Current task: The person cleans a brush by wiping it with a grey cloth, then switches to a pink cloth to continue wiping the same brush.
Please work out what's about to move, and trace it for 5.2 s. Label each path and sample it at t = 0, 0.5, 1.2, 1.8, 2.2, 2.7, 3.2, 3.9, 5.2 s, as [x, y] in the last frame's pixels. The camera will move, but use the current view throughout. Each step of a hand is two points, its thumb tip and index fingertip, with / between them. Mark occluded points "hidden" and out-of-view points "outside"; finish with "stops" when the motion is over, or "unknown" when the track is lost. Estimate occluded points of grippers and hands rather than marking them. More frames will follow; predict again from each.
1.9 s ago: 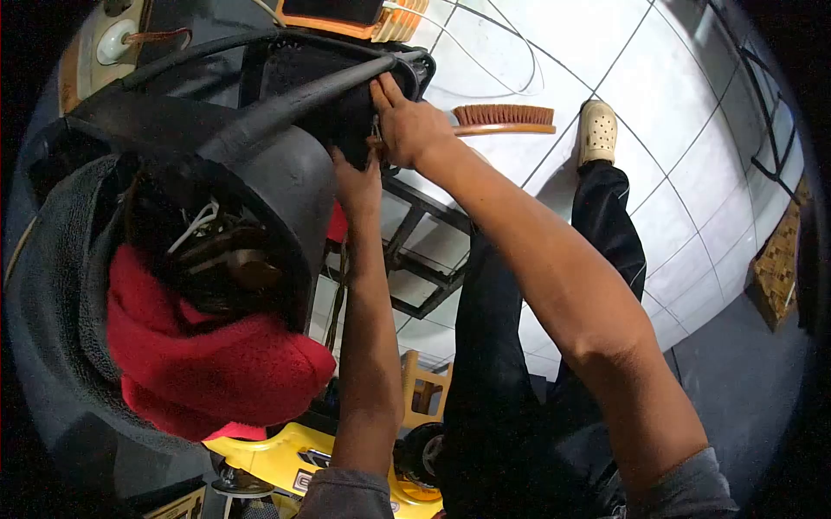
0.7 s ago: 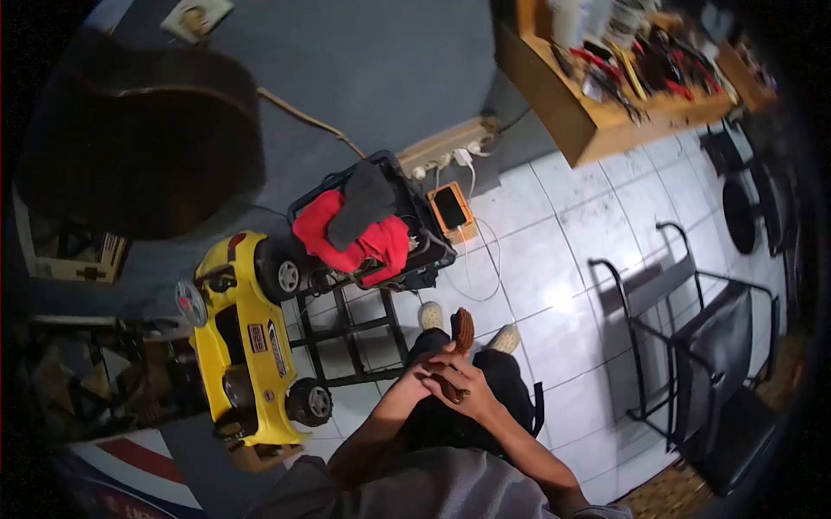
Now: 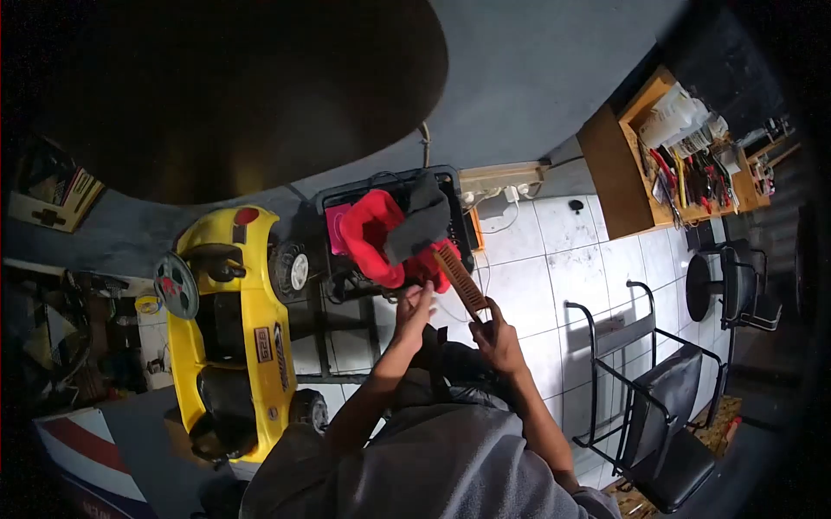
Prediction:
wooden brush with brown bristles: [461, 282] [468, 258] [541, 329] [548, 432] [514, 456] [431, 509] outside outside [534, 490]
dark grey cloth: [419, 221] [426, 213] [510, 367] [524, 459] [486, 483] [405, 500] [450, 501] outside outside
left hand: [429, 285]/[425, 285] [436, 253]/[433, 252] [519, 365]/[513, 363] [517, 469]/[512, 468] [479, 482]/[483, 484] [424, 503]/[425, 502] [448, 503]/[454, 503] outside outside
right hand: [474, 327]/[488, 299] [466, 304]/[476, 294] [510, 392]/[525, 371] [532, 472]/[529, 461] [492, 487]/[494, 477] outside outside outside [532, 507]/[527, 506]

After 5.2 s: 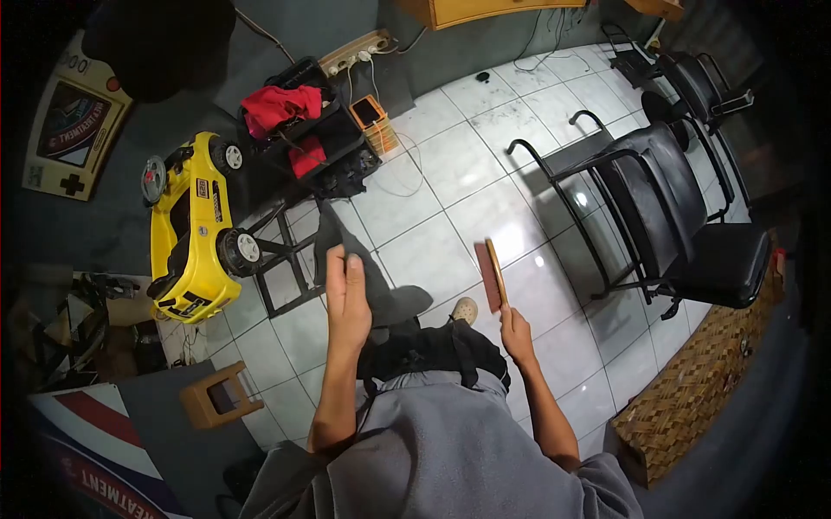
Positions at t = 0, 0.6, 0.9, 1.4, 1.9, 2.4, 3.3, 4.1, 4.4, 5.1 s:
wooden brush with brown bristles: [492, 279] [460, 284] [446, 246] [465, 273] [456, 276] [456, 261] [453, 286] [454, 259] [436, 286] [448, 301]
dark grey cloth: [366, 275] [384, 262] [396, 262] [380, 285] [414, 293] [427, 308] [388, 264] [376, 264] [377, 275] [383, 252]
left hand: [352, 255]/[363, 251] [345, 244]/[354, 231] [390, 247]/[396, 239] [365, 242]/[371, 240] [392, 261]/[399, 254] [421, 282]/[424, 274] [369, 258]/[367, 245] [396, 273]/[375, 241] [382, 276]/[358, 229] [394, 278]/[365, 220]
right hand: [503, 307]/[505, 318] [468, 301]/[476, 311] [460, 290]/[449, 306] [478, 299]/[481, 315] [471, 305]/[474, 311] [468, 304]/[461, 317] [472, 307]/[478, 321] [472, 294]/[465, 315] [449, 307]/[447, 320] [455, 313]/[457, 316]

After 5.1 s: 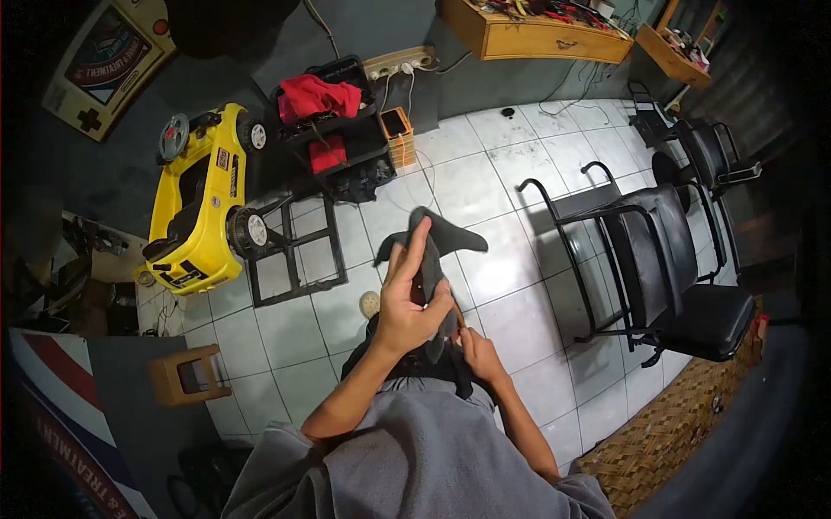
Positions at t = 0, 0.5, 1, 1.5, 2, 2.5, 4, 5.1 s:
wooden brush with brown bristles: [458, 318] [450, 289] [464, 273] [448, 299] [419, 287] [435, 274] [457, 268] [493, 259]
dark grey cloth: [434, 257] [401, 268] [389, 268] [372, 266] [367, 254] [391, 266] [433, 274] [413, 274]
left hand: [439, 284]/[423, 224] [431, 289]/[386, 223] [408, 274]/[344, 233] [390, 268]/[324, 233] [380, 260]/[316, 223] [414, 283]/[360, 231] [450, 308]/[435, 240] [441, 314]/[444, 250]
right hand: [465, 330]/[463, 334] [465, 329]/[456, 349] [476, 318]/[465, 339] [467, 320]/[473, 332] [442, 318]/[443, 324] [458, 315]/[444, 329] [470, 310]/[458, 318] [500, 292]/[485, 315]

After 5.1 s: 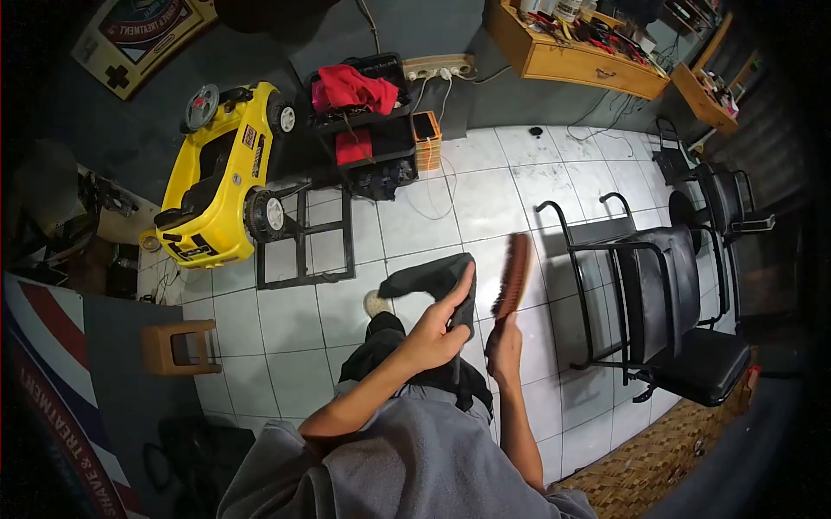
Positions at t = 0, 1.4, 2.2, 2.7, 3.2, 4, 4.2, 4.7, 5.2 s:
wooden brush with brown bristles: [513, 279] [499, 301] [514, 308] [497, 263] [453, 257] [442, 254] [459, 185] [454, 237] [452, 162]
dark grey cloth: [439, 285] [462, 289] [490, 311] [454, 244] [404, 183] [381, 140] [374, 164] [396, 137] [410, 145]
left hand: [460, 329]/[473, 265] [482, 314]/[471, 319] [485, 294]/[488, 298] [440, 223]/[447, 227] [397, 160]/[402, 160] [365, 134]/[375, 138] [373, 143]/[379, 151] [389, 113]/[396, 116] [414, 152]/[413, 152]
right hand: [515, 313]/[496, 333] [505, 338]/[492, 356] [513, 351]/[496, 356] [503, 297]/[495, 315] [461, 264]/[470, 281] [447, 259]/[462, 276] [460, 215]/[463, 238] [456, 238]/[469, 258] [464, 190]/[461, 210]

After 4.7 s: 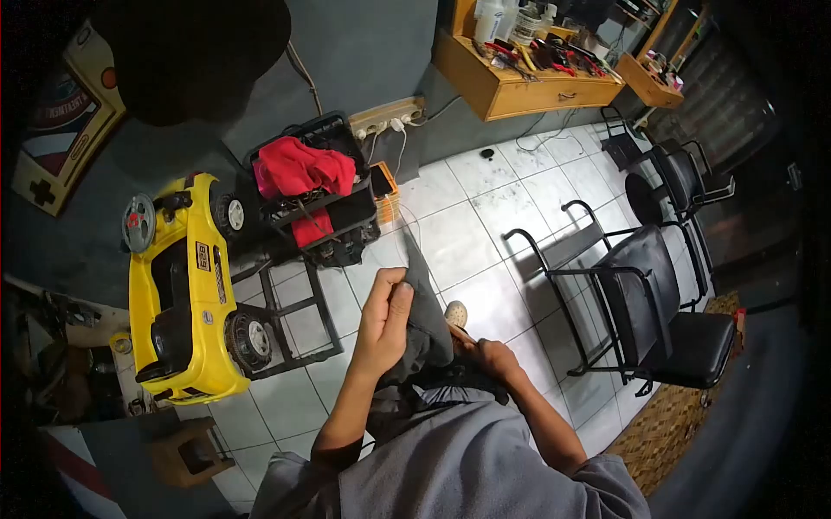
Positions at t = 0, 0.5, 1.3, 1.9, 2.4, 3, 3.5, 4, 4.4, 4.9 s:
wooden brush with brown bristles: [462, 339] [454, 276] [467, 265] [481, 261] [467, 317] [473, 319] [464, 281] [482, 271] [460, 294] [440, 277]
dark grey cloth: [422, 318] [413, 280] [435, 271] [448, 303] [455, 299] [469, 289] [440, 249] [437, 281] [440, 253] [426, 267]
left hand: [406, 286]/[411, 282] [421, 290]/[419, 287] [435, 264]/[437, 261] [440, 270]/[440, 265] [446, 263]/[451, 260] [462, 266]/[468, 257] [463, 265]/[448, 229] [449, 280]/[412, 235] [452, 252]/[412, 213] [426, 263]/[396, 226]
right hand: [467, 343]/[480, 353] [476, 311]/[473, 325] [481, 309]/[470, 323] [497, 300]/[482, 322] [483, 331]/[489, 344] [479, 324]/[486, 335] [486, 321]/[472, 331] [503, 310]/[491, 327] [480, 318]/[481, 325] [470, 313]/[469, 318]

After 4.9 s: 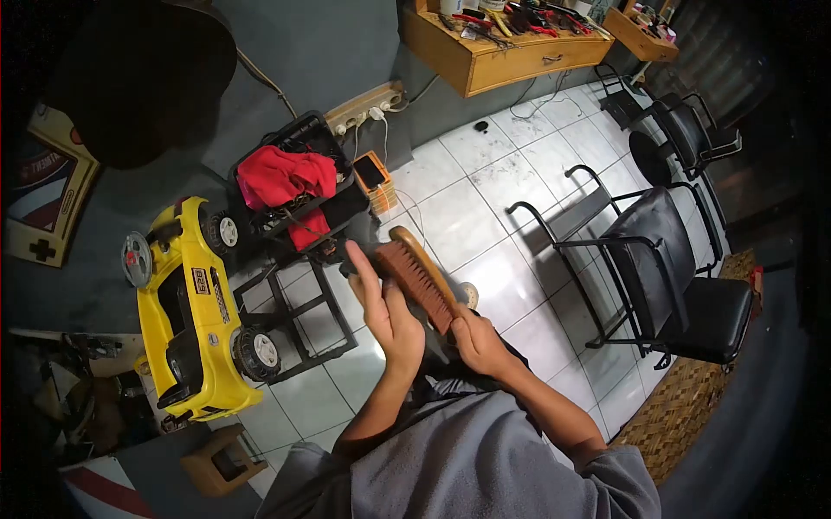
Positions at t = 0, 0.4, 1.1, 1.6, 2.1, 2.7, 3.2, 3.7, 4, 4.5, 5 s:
wooden brush with brown bristles: [419, 283] [454, 293] [447, 278] [432, 297] [420, 262] [444, 236] [455, 280] [450, 298] [466, 255] [460, 284] [431, 277]
dark grey cloth: [390, 285] [387, 292] [376, 270] [370, 249] [370, 252] [352, 244] [363, 242] [374, 240] [385, 262] [403, 281] [413, 283]
left hand: [390, 281]/[352, 246] [386, 276]/[334, 246] [388, 255]/[312, 243] [366, 233]/[308, 225] [383, 241]/[325, 231] [364, 237]/[295, 239] [370, 236]/[297, 226] [375, 235]/[307, 203] [407, 272]/[353, 224] [415, 291]/[366, 234] [428, 319]/[396, 255]
right hand: [453, 319]/[455, 322] [473, 317]/[483, 323] [471, 311]/[479, 321] [455, 315]/[461, 323] [454, 303]/[452, 309] [465, 294]/[457, 305] [474, 308]/[484, 317] [468, 317]/[477, 320] [493, 298]/[492, 306] [478, 308]/[485, 314] [453, 309]/[457, 315]

